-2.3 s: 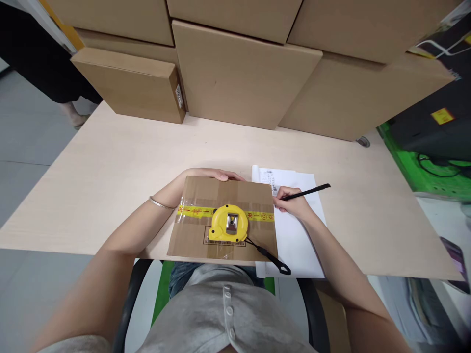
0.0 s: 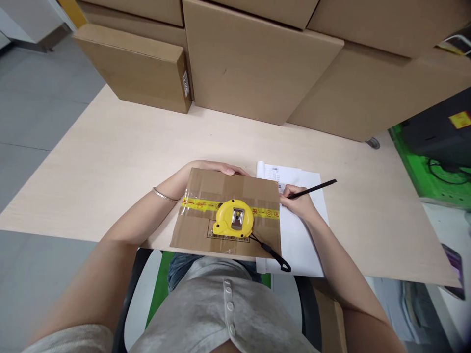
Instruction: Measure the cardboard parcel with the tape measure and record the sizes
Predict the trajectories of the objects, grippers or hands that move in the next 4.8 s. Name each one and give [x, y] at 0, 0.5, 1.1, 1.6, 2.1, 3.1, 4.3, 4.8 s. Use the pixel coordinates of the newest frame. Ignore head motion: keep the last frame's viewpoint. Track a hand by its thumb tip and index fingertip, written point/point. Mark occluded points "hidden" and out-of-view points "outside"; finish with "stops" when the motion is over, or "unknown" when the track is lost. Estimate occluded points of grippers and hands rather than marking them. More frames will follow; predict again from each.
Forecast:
small cardboard parcel with yellow tape: [228, 212] [228, 213] [229, 213] [230, 215] [230, 215] [232, 214] [263, 186] [244, 204]
yellow tape measure: [233, 220] [233, 220] [233, 220] [216, 206] [200, 201] [309, 212] [431, 228] [215, 181]
black pen: [311, 189] [300, 177] [290, 185] stops
left hand: [234, 177]/[251, 181] [236, 177]/[252, 181] [181, 161]/[191, 166] [187, 174]/[204, 178] [187, 192]/[202, 179] [191, 196]/[205, 177] [201, 221]/[201, 150] [166, 199]/[202, 172]
right hand: [276, 196]/[289, 202] [283, 183]/[297, 203] [260, 208]/[266, 184] [203, 224]/[216, 198] [200, 208]/[182, 193] [296, 222]/[295, 207] [428, 235]/[384, 175] [210, 199]/[194, 174]

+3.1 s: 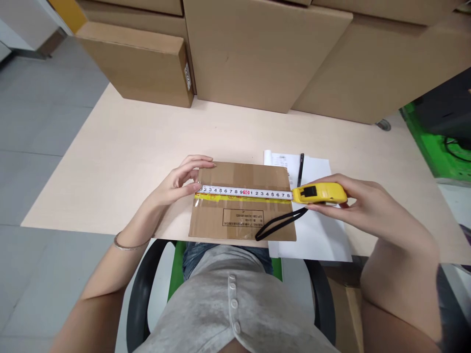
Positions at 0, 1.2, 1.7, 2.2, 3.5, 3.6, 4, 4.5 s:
small cardboard parcel with yellow tape: [243, 201] [274, 170] [256, 190] [256, 180] [252, 183] [248, 182] [248, 197] [251, 205]
yellow tape measure: [321, 194] [451, 189] [231, 161] [286, 165] [259, 167] [252, 167] [281, 145] [252, 143]
left hand: [203, 185]/[215, 167] [215, 207]/[212, 137] [181, 187]/[212, 161] [201, 172]/[213, 160] [188, 163]/[210, 161] [185, 166]/[209, 162] [197, 206]/[221, 180] [239, 172]/[246, 138]
right hand: [308, 205]/[306, 191] [453, 196]/[404, 144] [226, 181]/[211, 156] [274, 184]/[271, 150] [245, 183]/[257, 166] [238, 182]/[249, 162] [265, 160]/[273, 143] [240, 157]/[234, 130]

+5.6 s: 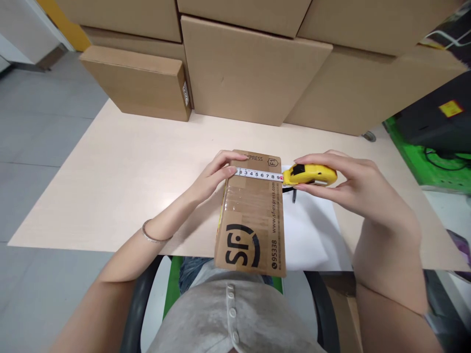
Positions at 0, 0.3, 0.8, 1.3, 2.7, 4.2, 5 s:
small cardboard parcel with yellow tape: [252, 211] [250, 214] [210, 203] [236, 221] stops
yellow tape measure: [311, 175] [280, 171] [315, 168] [234, 220] [237, 212] stops
black pen: [294, 193] [294, 193] [294, 193] [294, 193] [322, 199] stops
left hand: [235, 168]/[244, 160] [237, 191]/[242, 153] [200, 182]/[209, 158] [239, 193]/[254, 188] [240, 188]/[261, 183] stops
right hand: [300, 186]/[292, 164] [271, 187]/[265, 162] [294, 188]/[313, 145] [225, 232]/[221, 211] [279, 195]/[290, 196] stops

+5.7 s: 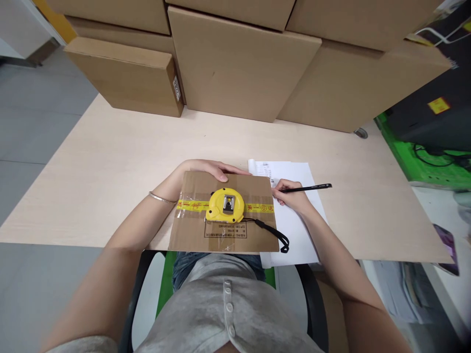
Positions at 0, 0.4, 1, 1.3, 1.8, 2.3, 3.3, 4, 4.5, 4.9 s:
yellow tape measure: [226, 206] [226, 206] [226, 206] [226, 206] [228, 206] [193, 204] [300, 207] [302, 209] [279, 186] [324, 195]
black pen: [305, 188] [303, 188] [307, 176] [283, 181] [266, 174] stops
left hand: [228, 182]/[250, 178] [227, 183]/[249, 178] [227, 184]/[249, 179] [230, 178]/[247, 177] [166, 167]/[184, 164] [172, 184]/[195, 169] [182, 207]/[197, 191] [181, 206]/[197, 190] unknown
right hand: [267, 189]/[279, 195] [268, 192]/[278, 196] [276, 182]/[289, 196] [275, 187]/[291, 201] [226, 224]/[227, 190] [184, 221]/[169, 195] [294, 218]/[288, 199] [294, 219]/[293, 205] [269, 198]/[272, 183] [321, 195]/[307, 185]

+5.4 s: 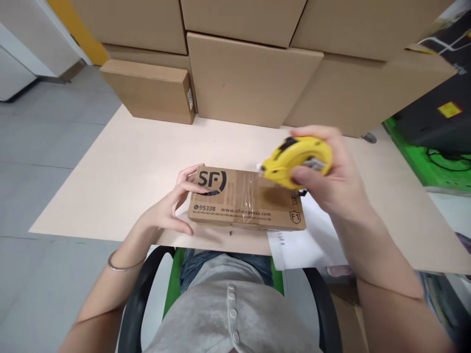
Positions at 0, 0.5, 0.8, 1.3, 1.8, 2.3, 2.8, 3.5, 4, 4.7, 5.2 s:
small cardboard parcel with yellow tape: [247, 198] [244, 206] [243, 199] [244, 197] [245, 198] [241, 214] [254, 212] [253, 210] [253, 209] [251, 214] [206, 192]
yellow tape measure: [297, 162] [208, 182] [279, 187] [331, 196] [270, 183] [256, 153] [246, 146] [296, 166] [303, 165] [274, 159] [303, 158]
left hand: [192, 234]/[205, 190] [193, 176]/[209, 175] [199, 182]/[211, 174] [195, 182]/[208, 173] [194, 181]/[209, 173] [217, 260]/[221, 219] [237, 188]/[240, 149] [232, 162]/[242, 164] [234, 165]/[242, 164] [232, 178]/[243, 166] [197, 168]/[205, 152]
right hand: [284, 168]/[286, 132] [199, 193]/[179, 180] [270, 199]/[257, 177] [320, 204]/[315, 182] [262, 200]/[254, 173] [245, 163]/[249, 143] [234, 161]/[232, 130] [285, 179]/[279, 156] [294, 177]/[290, 155] [262, 176]/[258, 151] [288, 170]/[297, 139]

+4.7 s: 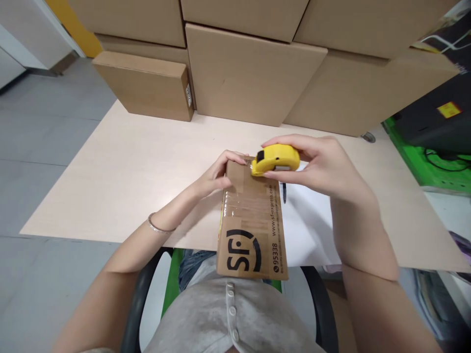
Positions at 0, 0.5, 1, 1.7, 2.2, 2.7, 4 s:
small cardboard parcel with yellow tape: [252, 216] [206, 192] [234, 200] [239, 202] stops
yellow tape measure: [277, 160] [307, 159] [239, 202] [232, 202] stops
black pen: [284, 190] [284, 190] [284, 190] [284, 190] [291, 178] [314, 171] [319, 183]
left hand: [233, 179]/[244, 166] [196, 167]/[205, 151] [234, 164]/[237, 156] [214, 151]/[222, 143] [205, 183]/[207, 171] stops
right hand: [264, 177]/[260, 151] [292, 172]/[302, 140] [231, 219]/[234, 184] [289, 180]/[301, 195] [287, 184]/[292, 198] [303, 175]/[294, 185] [280, 192]/[291, 193]

